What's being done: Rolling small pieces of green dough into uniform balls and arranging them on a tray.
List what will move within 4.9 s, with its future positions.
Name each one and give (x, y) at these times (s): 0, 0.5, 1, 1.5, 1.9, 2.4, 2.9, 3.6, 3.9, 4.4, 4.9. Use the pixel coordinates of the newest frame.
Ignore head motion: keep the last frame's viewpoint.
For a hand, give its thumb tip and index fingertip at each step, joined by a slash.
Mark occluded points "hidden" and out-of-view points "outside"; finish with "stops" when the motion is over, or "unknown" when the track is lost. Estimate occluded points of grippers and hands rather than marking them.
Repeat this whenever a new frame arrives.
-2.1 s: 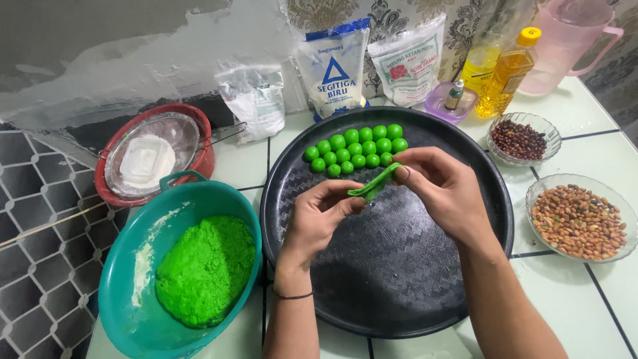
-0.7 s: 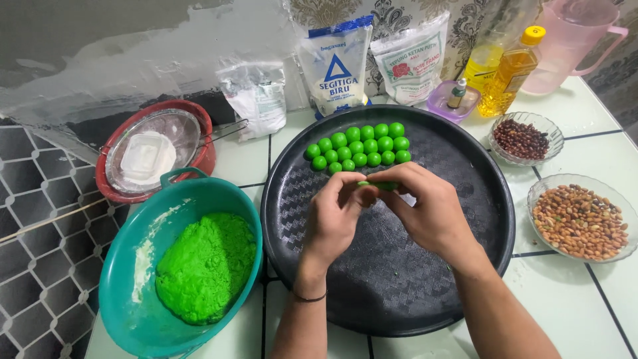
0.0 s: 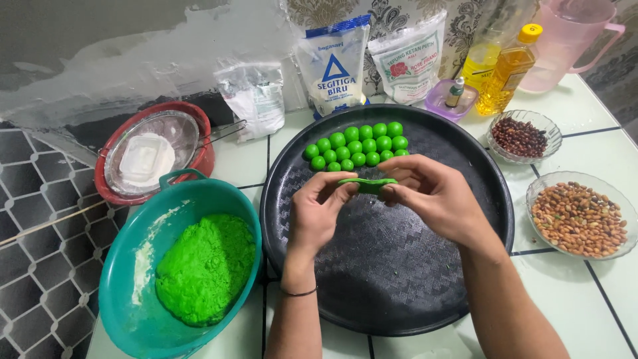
small piece of green dough: (368, 184) (378, 183) (369, 189) (367, 181) (371, 188) (373, 185) (372, 185) (366, 183) (372, 197) (365, 188) (370, 187)
left hand: (356, 186)/(357, 177) (368, 203)/(366, 176) (364, 190)/(359, 178) (366, 188)/(365, 180) (365, 189)/(364, 182) (372, 193)/(366, 184) (366, 193)/(363, 188) (344, 193)/(342, 178) (368, 214)/(365, 173) (361, 194)/(360, 177) (376, 205)/(366, 173)
right hand: (390, 187)/(382, 162) (397, 175)/(397, 151) (374, 202)/(364, 175) (384, 186)/(370, 169) (386, 188)/(369, 175) (385, 192)/(373, 180) (389, 189)/(377, 176) (396, 178)/(386, 169) (386, 187)/(376, 168) (376, 201)/(365, 171) (375, 190)/(372, 174)

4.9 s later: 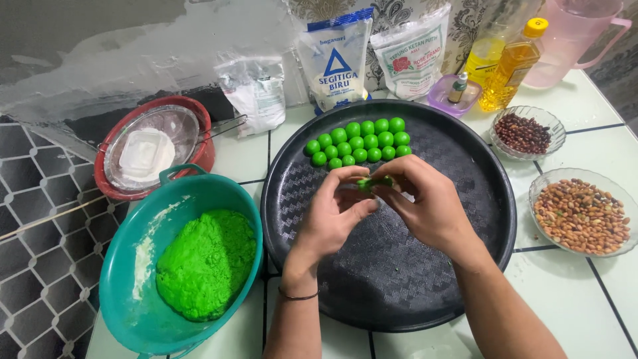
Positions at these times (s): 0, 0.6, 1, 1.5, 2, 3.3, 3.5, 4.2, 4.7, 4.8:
left hand: (377, 202)/(367, 169) (369, 192)/(362, 184) (357, 189)/(353, 179) (354, 194)/(353, 181) (363, 192)/(358, 172) (376, 194)/(369, 170) (365, 185)/(363, 178) (364, 182)/(365, 184) (367, 182)/(364, 179) (368, 184)/(366, 184)
right hand: (377, 186)/(373, 171) (376, 194)/(368, 178) (396, 188)/(382, 172) (397, 173)/(396, 155) (378, 195)/(365, 178) (386, 181)/(373, 172) (378, 188)/(370, 160) (373, 190)/(368, 167) stops

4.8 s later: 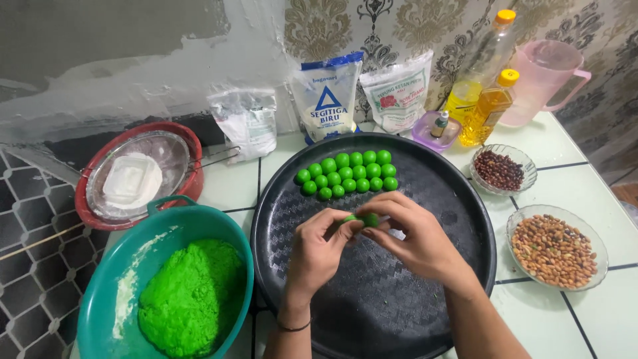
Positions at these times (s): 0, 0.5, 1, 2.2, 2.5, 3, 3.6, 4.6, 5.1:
small piece of green dough: (367, 219) (368, 228) (364, 220) (359, 220) (350, 220) (365, 215) (353, 212) (361, 218) (370, 217)
left hand: (359, 225)/(356, 224) (359, 233)/(359, 228) (358, 233)/(358, 221) (359, 236)/(355, 209) (348, 228)/(346, 219) (359, 220)/(363, 218) (350, 207)/(348, 207) (358, 219)/(354, 217) (364, 233)/(363, 213)
right hand: (367, 231)/(359, 211) (377, 219)/(368, 214) (367, 227)/(360, 209) (367, 233)/(362, 212) (359, 222)/(354, 213) (371, 209)/(362, 203) (364, 209)/(356, 193) (372, 209)/(366, 196) (381, 202)/(378, 186)

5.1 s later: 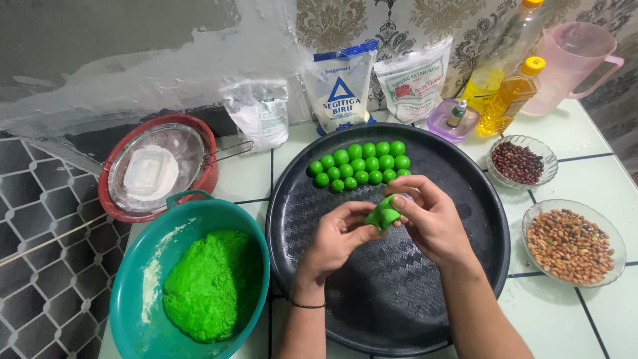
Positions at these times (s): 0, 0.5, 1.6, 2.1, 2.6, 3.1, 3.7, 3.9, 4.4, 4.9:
small piece of green dough: (384, 212) (376, 210) (374, 216) (376, 215) (378, 209) (370, 198) (377, 208) (382, 206) (376, 216) (375, 213)
left hand: (378, 228)/(377, 207) (380, 224)/(373, 209) (374, 218)/(370, 208) (371, 218)/(365, 210) (355, 217)/(353, 206) (370, 212)/(363, 192) (365, 213)/(362, 196) (366, 215)/(365, 195) (374, 221)/(373, 212) (381, 225)/(373, 210)
right hand: (396, 197)/(393, 181) (394, 197)/(375, 207) (385, 210)/(375, 197) (386, 217)/(377, 205) (402, 209)/(396, 195) (382, 210)/(381, 193) (394, 207)/(381, 190) (391, 215)/(386, 200) (383, 221)/(375, 201) (387, 217)/(379, 200)

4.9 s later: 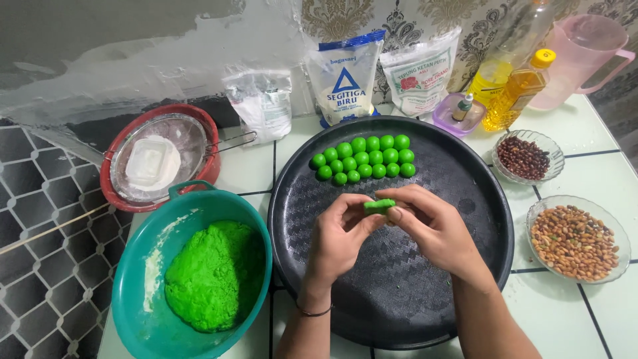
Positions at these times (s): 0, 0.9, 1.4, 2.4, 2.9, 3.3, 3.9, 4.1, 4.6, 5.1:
small piece of green dough: (379, 206) (387, 212) (370, 185) (382, 206) (383, 203) (381, 192) (374, 199) (380, 202) (376, 206) (380, 208)
left hand: (384, 218)/(376, 203) (365, 216)/(367, 206) (370, 206)/(366, 185) (380, 211)/(377, 200) (364, 212)/(365, 200) (373, 206)/(364, 191) (369, 206)/(364, 190) (377, 211)/(373, 193) (374, 210)/(373, 201) (376, 212)/(374, 204)
right hand: (391, 210)/(383, 193) (412, 206)/(406, 192) (391, 214)/(395, 164) (393, 216)/(388, 198) (406, 208)/(401, 189) (398, 198)/(403, 182) (404, 199)/(401, 173) (388, 208)/(385, 191) (384, 214)/(381, 189) (391, 210)/(384, 192)

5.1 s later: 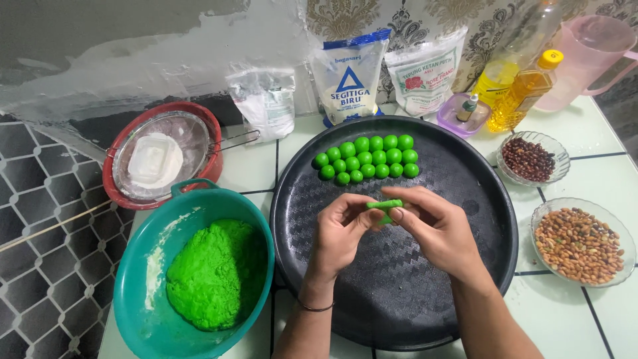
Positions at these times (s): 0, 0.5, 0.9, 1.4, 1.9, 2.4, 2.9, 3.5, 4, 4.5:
small piece of green dough: (385, 208) (390, 210) (381, 189) (381, 209) (348, 238) hidden hidden hidden hidden hidden
left hand: (381, 212)/(378, 204) (378, 214)/(380, 204) (358, 191)/(380, 177) (361, 202)/(371, 177) (310, 195)/(358, 171) (346, 210)/(377, 179) (332, 208)/(375, 177) (337, 231)/(356, 182) (324, 202)/(381, 171) (328, 236)/(360, 187)
right hand: (395, 211)/(389, 192) (405, 207)/(404, 185) (381, 219)/(376, 197) (391, 209)/(388, 192) (364, 263)/(351, 235) (342, 296)/(330, 218) (341, 316)/(327, 247) (330, 261)/(321, 214) (339, 286)/(323, 243) (342, 274)/(327, 231)

